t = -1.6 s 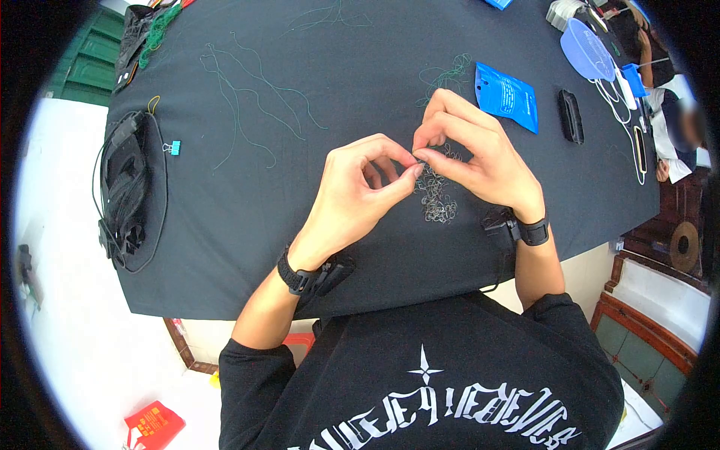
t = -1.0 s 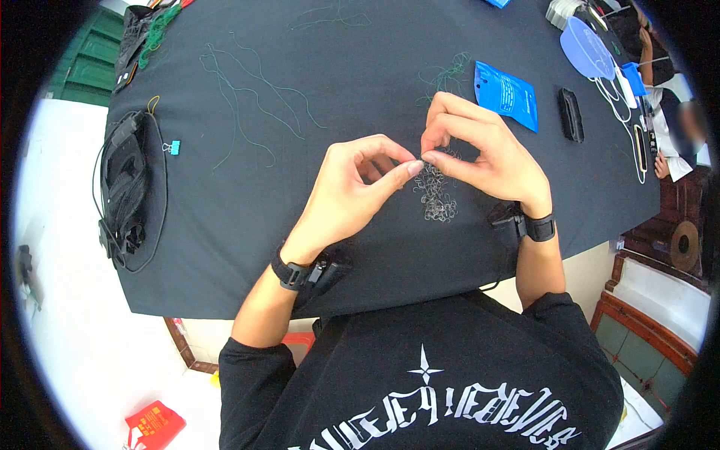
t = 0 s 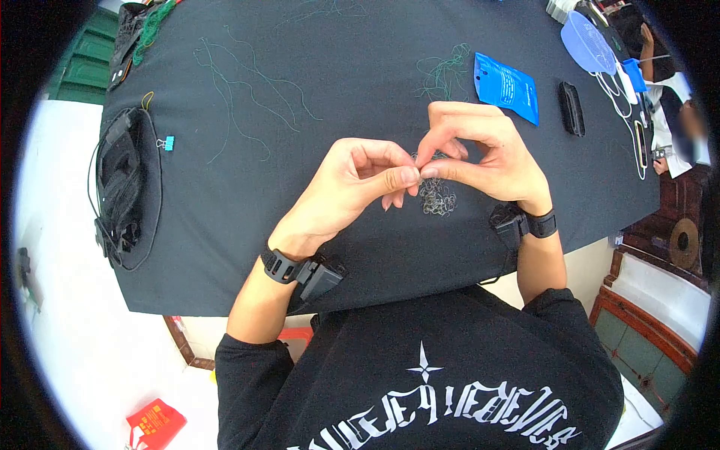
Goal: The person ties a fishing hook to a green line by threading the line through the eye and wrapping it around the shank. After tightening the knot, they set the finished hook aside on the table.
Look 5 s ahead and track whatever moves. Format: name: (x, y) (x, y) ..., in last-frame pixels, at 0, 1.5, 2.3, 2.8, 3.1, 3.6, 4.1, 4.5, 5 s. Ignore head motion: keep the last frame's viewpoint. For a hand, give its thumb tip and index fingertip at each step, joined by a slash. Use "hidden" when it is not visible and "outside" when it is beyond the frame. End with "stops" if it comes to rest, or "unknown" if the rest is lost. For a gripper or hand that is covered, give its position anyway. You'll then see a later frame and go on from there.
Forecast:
green fishing line: (421, 172) (419, 165) (416, 161) (420, 151) (420, 150) (418, 158) (414, 156) (415, 156) (419, 173)
small metal fishing hook: (420, 174) (416, 172) (409, 169) (411, 161) (412, 160) (410, 170) (408, 176) (414, 177) (416, 177)
left hand: (417, 172)/(421, 179) (407, 170)/(413, 176) (395, 159)/(404, 175) (399, 153)/(408, 169) (400, 155)/(411, 167) (401, 163)/(411, 172) (395, 173)/(404, 182) (405, 173)/(409, 181) (410, 179)/(411, 188)
right hand: (427, 177)/(424, 161) (422, 173)/(420, 155) (427, 158)/(423, 147) (426, 153)/(420, 138) (433, 155)/(424, 136) (428, 152)/(424, 141) (421, 148)/(416, 136) (426, 148)/(423, 141) (427, 168)/(432, 165)

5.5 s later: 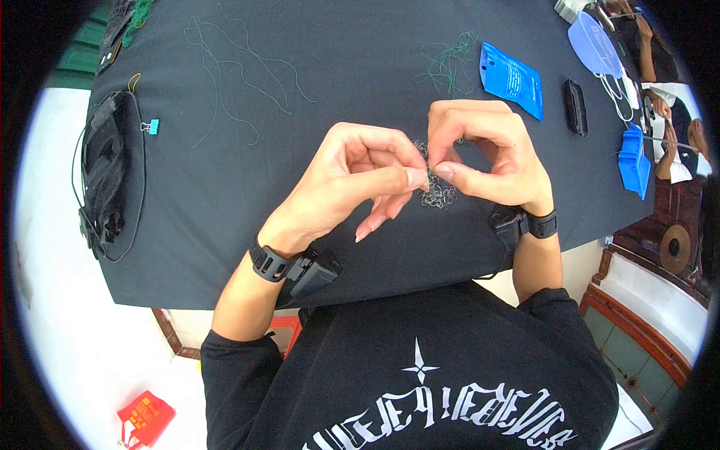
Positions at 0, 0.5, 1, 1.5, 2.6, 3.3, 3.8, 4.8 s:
green fishing line: (430, 170) (427, 171) (425, 156) (420, 152) (425, 155) (418, 154) (422, 142) (420, 138)
small metal fishing hook: (428, 172) (425, 170) (423, 159) (418, 149) (414, 163) (409, 154) (414, 144) (415, 144)
left hand: (421, 170)/(421, 179) (416, 166)/(419, 175) (410, 154)/(419, 171) (404, 141)/(416, 177) (399, 158)/(405, 180) (388, 141)/(403, 173) (396, 136)/(411, 164) (404, 137)/(410, 158)
right hand: (441, 168)/(440, 161) (434, 169)/(433, 157) (430, 162)/(429, 152) (427, 156)/(426, 146) (434, 160)/(428, 139) (427, 159)/(434, 141) (431, 153)/(432, 139) (429, 158)/(427, 145)

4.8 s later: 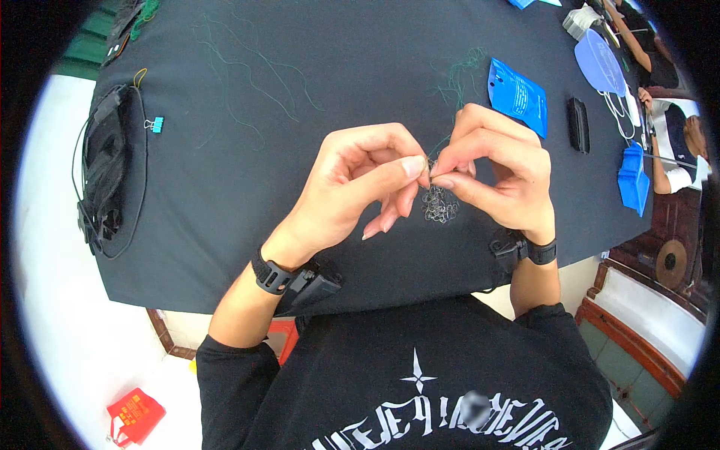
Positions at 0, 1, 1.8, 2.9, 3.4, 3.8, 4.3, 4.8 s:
green fishing line: (433, 157) hidden hidden hidden hidden hidden (687, 133) hidden

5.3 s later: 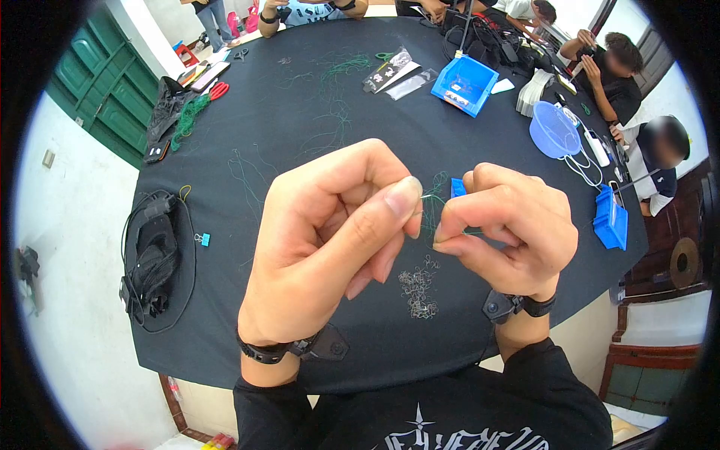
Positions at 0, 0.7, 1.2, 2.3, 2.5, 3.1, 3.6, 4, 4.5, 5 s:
green fishing line: (433, 201) (450, 228) (480, 263) (434, 230) (447, 241) (458, 240) (432, 235) (426, 219) (445, 219) (469, 244)
small metal fishing hook: (424, 197) hidden hidden (428, 215) (435, 226) (450, 258) (432, 233) (419, 203) (426, 207) (457, 243)
left hand: (404, 177)/(406, 216) (431, 229)/(431, 249) (464, 260)/(455, 276) (412, 212)/(414, 229) (420, 224)/(420, 241) (435, 256)/(427, 277) (409, 223)/(412, 246) (401, 200)/(405, 219) (410, 205)/(409, 227) (439, 242)/(437, 261)
right hand: (436, 243)/(446, 221) (439, 246)/(466, 210) (449, 220)/(472, 181) (444, 265)/(454, 244) (453, 265)/(474, 229) (466, 201)/(476, 176) (436, 224)/(437, 206) (436, 247)/(443, 230) (461, 243)/(488, 204) (475, 215)/(493, 183)

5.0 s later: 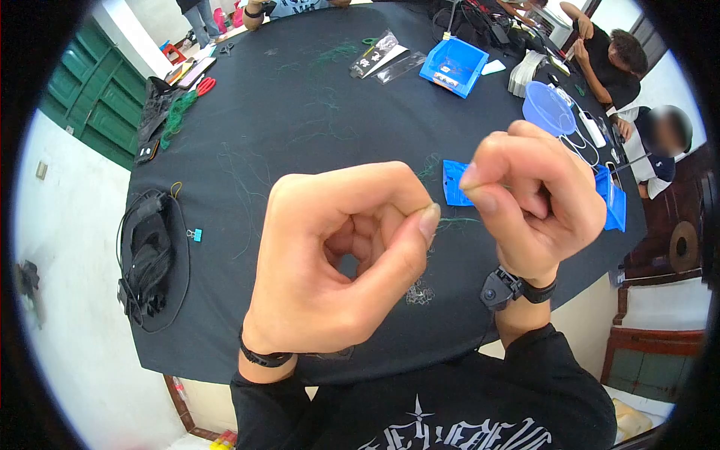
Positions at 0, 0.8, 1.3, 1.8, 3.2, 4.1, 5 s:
green fishing line: (452, 219) (407, 198) (408, 204) (452, 221) (392, 145) (369, 110) (430, 159)
small metal fishing hook: (440, 219) (401, 198) (393, 184) (440, 238) (388, 137) (362, 127) (428, 150)
left hand: (420, 219)/(418, 240) (376, 190)/(383, 212) (374, 179)/(381, 201) (429, 235)/(420, 260) (366, 134)/(387, 142) (346, 126)/(374, 141) (416, 157)/(430, 178)
right hand: (457, 188)/(475, 151) (421, 192)/(415, 173) (420, 232)/(432, 204) (454, 194)/(471, 163) (403, 203)/(405, 188) (375, 216)/(370, 205) (447, 142)/(429, 121)

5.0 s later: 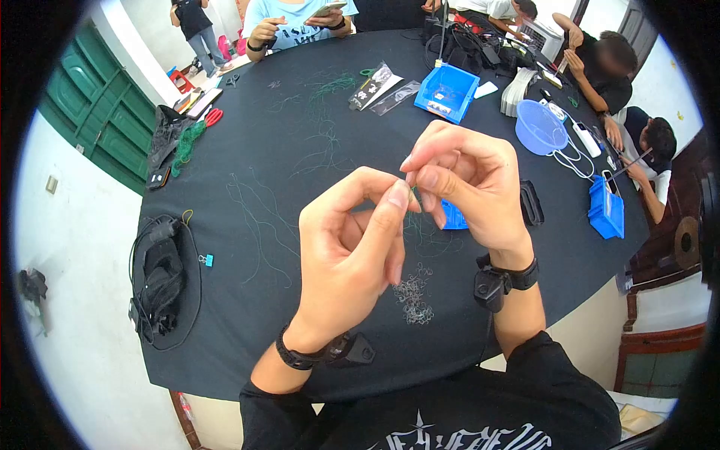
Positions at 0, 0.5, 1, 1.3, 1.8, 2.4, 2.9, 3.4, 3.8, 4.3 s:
green fishing line: (411, 191) (412, 193) (413, 191) (409, 194) (429, 207) (465, 174) (481, 183) (490, 188) (435, 209) (415, 219)
small metal fishing hook: (408, 183) (412, 191) hidden hidden hidden (435, 220) (443, 228) (443, 238) (426, 223) (413, 221)
left hand: (398, 191)/(412, 207) (399, 188)/(414, 208) (410, 200)/(421, 209) (406, 206)/(416, 215) (419, 217)/(423, 231) (418, 215)/(422, 245) (426, 221)/(427, 251) (428, 232)/(426, 260) (414, 218)/(414, 243) (402, 220)/(403, 240)
right hand: (424, 176)/(409, 158) (421, 173)/(412, 168) (422, 176)/(410, 171) (420, 180)/(413, 171) (450, 153)/(433, 168) (540, 107)/(535, 103) (578, 111)/(570, 105) (596, 118)/(588, 110) (486, 178)/(469, 148) (424, 222)/(423, 202)

